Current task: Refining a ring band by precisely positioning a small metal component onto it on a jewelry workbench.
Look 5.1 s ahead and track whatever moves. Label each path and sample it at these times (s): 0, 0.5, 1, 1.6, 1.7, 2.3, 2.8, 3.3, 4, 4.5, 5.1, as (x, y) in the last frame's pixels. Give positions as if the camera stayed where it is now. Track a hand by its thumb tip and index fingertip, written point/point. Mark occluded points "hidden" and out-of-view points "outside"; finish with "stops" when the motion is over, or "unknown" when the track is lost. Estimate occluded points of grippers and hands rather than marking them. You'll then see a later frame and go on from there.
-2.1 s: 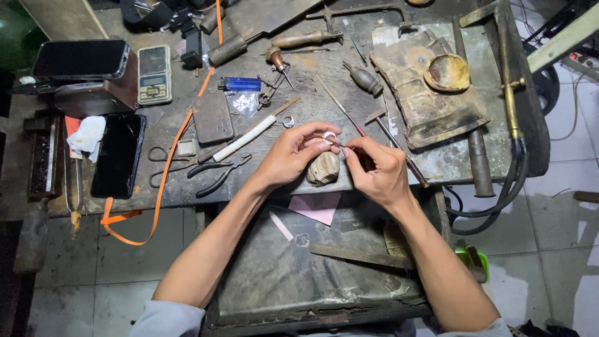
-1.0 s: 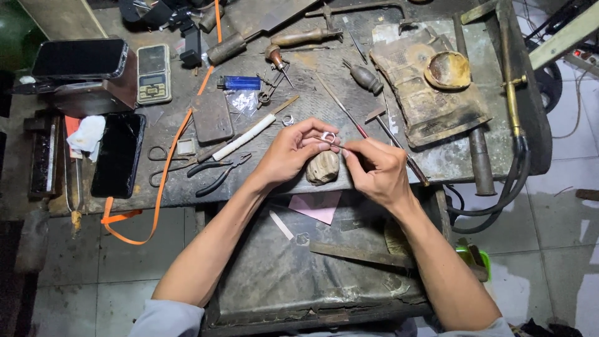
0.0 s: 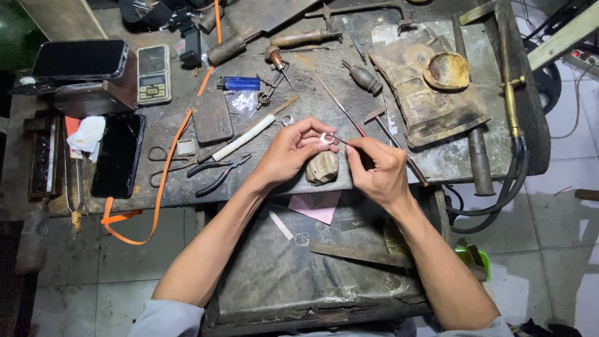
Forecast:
right hand: (352, 145)/(346, 149) (347, 149)/(340, 151) (344, 151)/(337, 153) (342, 151)/(336, 153) (345, 147)/(339, 150) (343, 151)/(337, 152) (346, 149)/(341, 150) (359, 139)/(352, 137) (353, 147)/(347, 145) stops

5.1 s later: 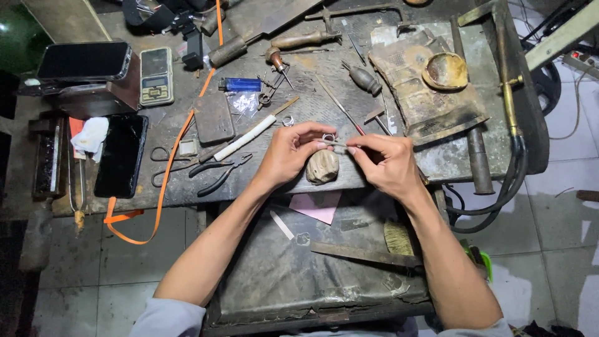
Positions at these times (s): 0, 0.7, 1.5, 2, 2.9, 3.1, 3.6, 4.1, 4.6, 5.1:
small flat needle file: (342, 145) (341, 146) (342, 139) (339, 145) (338, 145) (341, 143) (341, 143) (348, 132) (348, 134) (343, 139)
left hand: (325, 143)/(335, 124) (325, 143)/(335, 125) (325, 142)/(335, 127) (325, 144)/(335, 128) (326, 143)/(334, 127) (326, 144)/(336, 128) (327, 143)/(335, 127) (326, 142)/(323, 122) (326, 141)/(326, 122) (329, 143)/(329, 121)
right hand: (353, 146)/(346, 145) (353, 146)/(346, 146) (354, 144)/(344, 143) (353, 148)/(344, 146) (352, 146)/(341, 144) (353, 145)/(344, 145) (352, 146)/(344, 145) (360, 135)/(351, 133) (357, 136)/(348, 135) (354, 142)/(345, 140)

